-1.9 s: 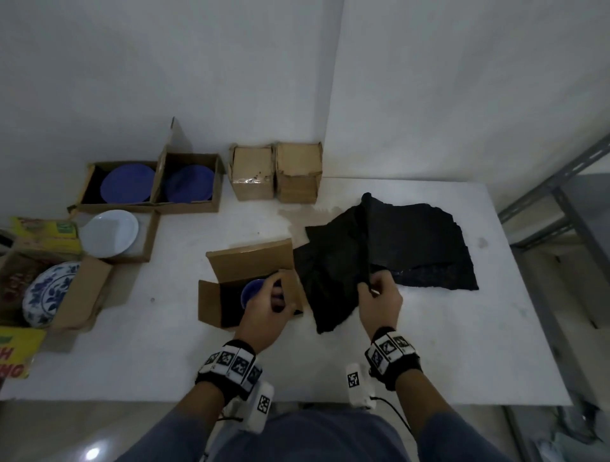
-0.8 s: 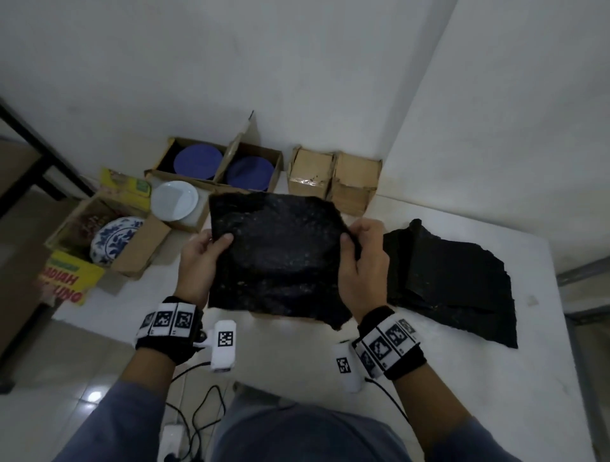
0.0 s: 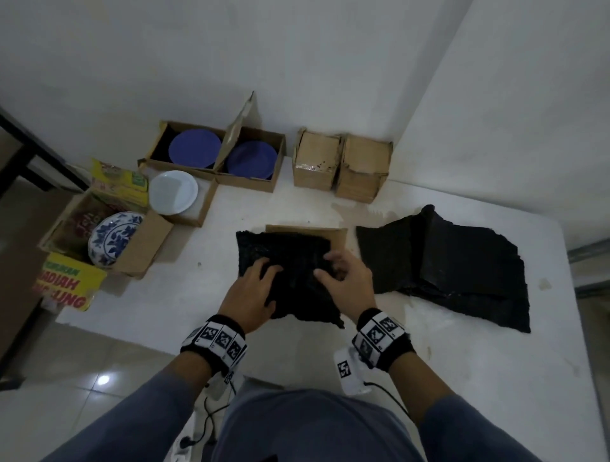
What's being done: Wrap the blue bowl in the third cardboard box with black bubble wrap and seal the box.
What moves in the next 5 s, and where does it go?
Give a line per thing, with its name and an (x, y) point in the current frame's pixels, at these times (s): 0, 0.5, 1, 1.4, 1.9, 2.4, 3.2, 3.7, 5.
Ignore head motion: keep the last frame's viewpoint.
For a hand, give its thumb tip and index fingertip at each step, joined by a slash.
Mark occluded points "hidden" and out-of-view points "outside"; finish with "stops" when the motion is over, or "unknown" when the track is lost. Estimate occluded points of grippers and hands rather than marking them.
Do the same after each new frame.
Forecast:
black bubble wrap sheet: (291, 276) (296, 282) (304, 287) (302, 291) (300, 288) stops
left hand: (272, 305)/(278, 271) (267, 311)/(274, 279) (282, 303)/(287, 283) (285, 302)/(296, 268) (286, 301)/(296, 267) (294, 304)/(302, 269) (289, 303)/(294, 272) (287, 303)/(291, 280) (284, 298)/(296, 268)
right hand: (316, 270)/(326, 257) (340, 270)/(341, 257) (350, 272)/(356, 258) (327, 300)/(324, 277) (326, 296)/(320, 282) (316, 296)/(315, 277) (309, 304)/(310, 274) (309, 304)/(309, 280) (294, 300)/(309, 281)

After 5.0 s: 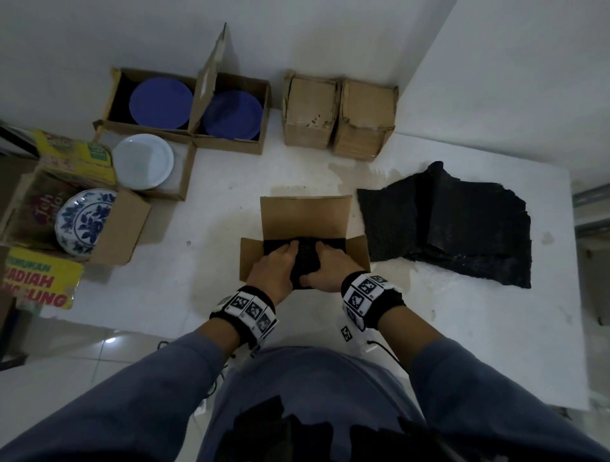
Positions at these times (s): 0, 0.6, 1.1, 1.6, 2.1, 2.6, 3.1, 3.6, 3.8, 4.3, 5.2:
left hand: (287, 276)/(297, 242) (298, 278)/(295, 248) (288, 273)/(292, 251) (286, 274)/(296, 245) (278, 266)/(297, 235) (265, 272)/(279, 247) (279, 278)/(288, 244) (285, 274)/(292, 246) (291, 265)/(285, 242) (297, 255)/(292, 260) (296, 252)/(300, 243)
right hand: (298, 279)/(312, 256) (290, 281)/(300, 237) (322, 276)/(321, 258) (321, 276)/(320, 260) (325, 258)/(320, 244) (334, 262)/(330, 265) (340, 268)/(336, 260) (326, 275)/(330, 266) (318, 277)/(331, 249) (314, 268)/(327, 249) (305, 272)/(305, 261)

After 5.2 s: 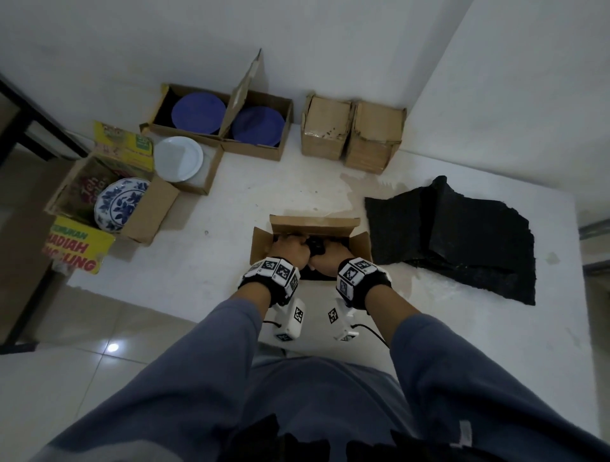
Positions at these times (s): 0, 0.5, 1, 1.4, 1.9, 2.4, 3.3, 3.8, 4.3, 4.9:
small plain cardboard box: (313, 240) (316, 248) (313, 246) (313, 243) (314, 258) (312, 257) (318, 254) (317, 249) (322, 169) (330, 161)
left hand: (302, 245)/(307, 238) (284, 250)/(287, 220) (284, 232)/(283, 212) (284, 262)/(288, 224) (293, 284)/(278, 232) (287, 284)/(286, 252) (334, 282)/(328, 240) (330, 276)/(313, 236) (333, 193)/(321, 160) (325, 197)/(333, 153)
right hand: (309, 262)/(310, 254) (355, 271)/(358, 248) (341, 288)/(334, 268) (341, 271)/(334, 265) (338, 281)/(357, 231) (339, 283)/(340, 256) (339, 270)/(342, 250) (318, 252)/(325, 233) (323, 173)/(333, 162) (336, 173)/(348, 162)

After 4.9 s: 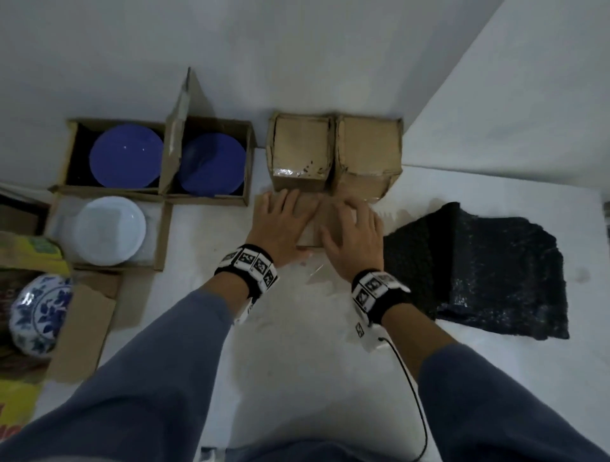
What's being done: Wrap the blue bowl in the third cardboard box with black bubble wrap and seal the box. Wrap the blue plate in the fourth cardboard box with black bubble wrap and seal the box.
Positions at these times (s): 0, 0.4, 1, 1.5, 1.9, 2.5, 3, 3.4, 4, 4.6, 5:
small plain cardboard box: (315, 219) (322, 195) (333, 157) (344, 123) stops
black bubble wrap sheet: (472, 267) (472, 267) (472, 267) (472, 267) (472, 267) (472, 267) (472, 267) (462, 266) (442, 263) (435, 330) (388, 335)
Malkist printed cardboard box: (211, 161) (211, 161) (211, 161) hidden hidden hidden hidden (323, 327) (346, 330) (356, 387) (356, 387)
blue plate: (213, 165) (213, 165) (213, 165) hidden hidden hidden hidden (353, 416) (423, 405) outside outside

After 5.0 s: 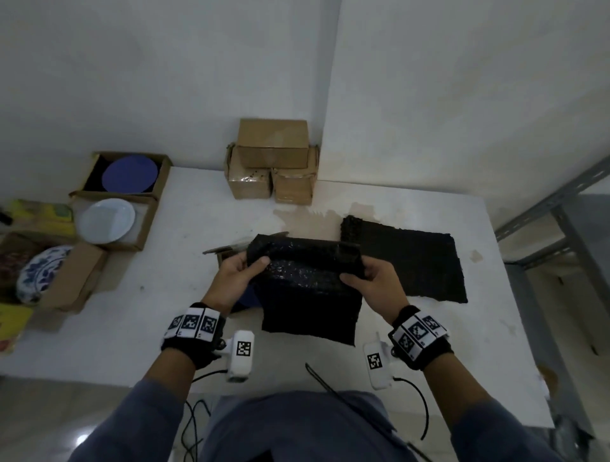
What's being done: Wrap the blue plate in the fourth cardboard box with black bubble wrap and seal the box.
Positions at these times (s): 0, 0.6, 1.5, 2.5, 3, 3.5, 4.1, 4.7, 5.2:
black bubble wrap sheet: (308, 286) (280, 310) (291, 319) (255, 277) (245, 269) (249, 272) (253, 271) (253, 275) (252, 270)
Malkist printed cardboard box: (232, 257) (232, 257) (232, 257) (224, 214) (212, 212) stops
left hand: (267, 262)/(271, 254) (260, 305)/(253, 280) (264, 307)/(250, 241) (226, 264)/(225, 241) (223, 270)/(232, 248) (234, 284)/(240, 250) (250, 293)/(248, 247) (250, 295)/(250, 251) (250, 295)/(252, 260)
right hand: (342, 274)/(340, 264) (330, 307)/(328, 305) (307, 299)/(308, 294) (279, 266)/(297, 238) (267, 289)/(263, 248) (273, 277)/(264, 250) (275, 279)/(260, 243) (282, 282)/(264, 255) (268, 272)/(260, 247)

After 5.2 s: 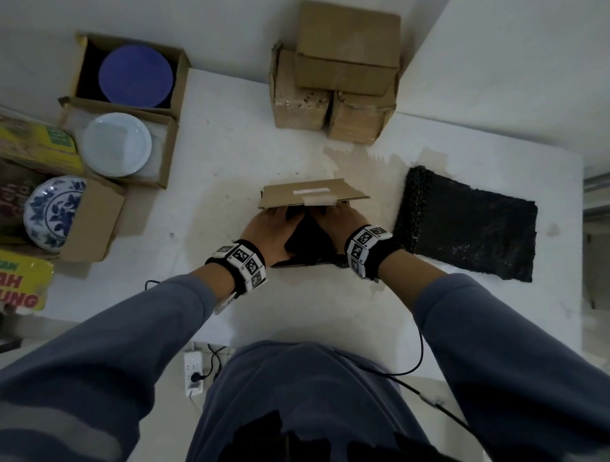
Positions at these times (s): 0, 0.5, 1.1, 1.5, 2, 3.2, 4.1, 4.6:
left hand: (299, 259)/(301, 215) (307, 262)/(306, 253) (294, 247)/(289, 238) (295, 249)/(304, 244) (288, 253)/(296, 212) (271, 246)/(298, 207) (303, 254)/(298, 197) (304, 259)/(305, 192)
right hand: (320, 233)/(310, 200) (339, 284)/(332, 252) (332, 267)/(328, 238) (335, 238)/(326, 228) (340, 252)/(329, 231) (328, 250)/(310, 206) (305, 257)/(310, 205) (317, 255)/(317, 205)

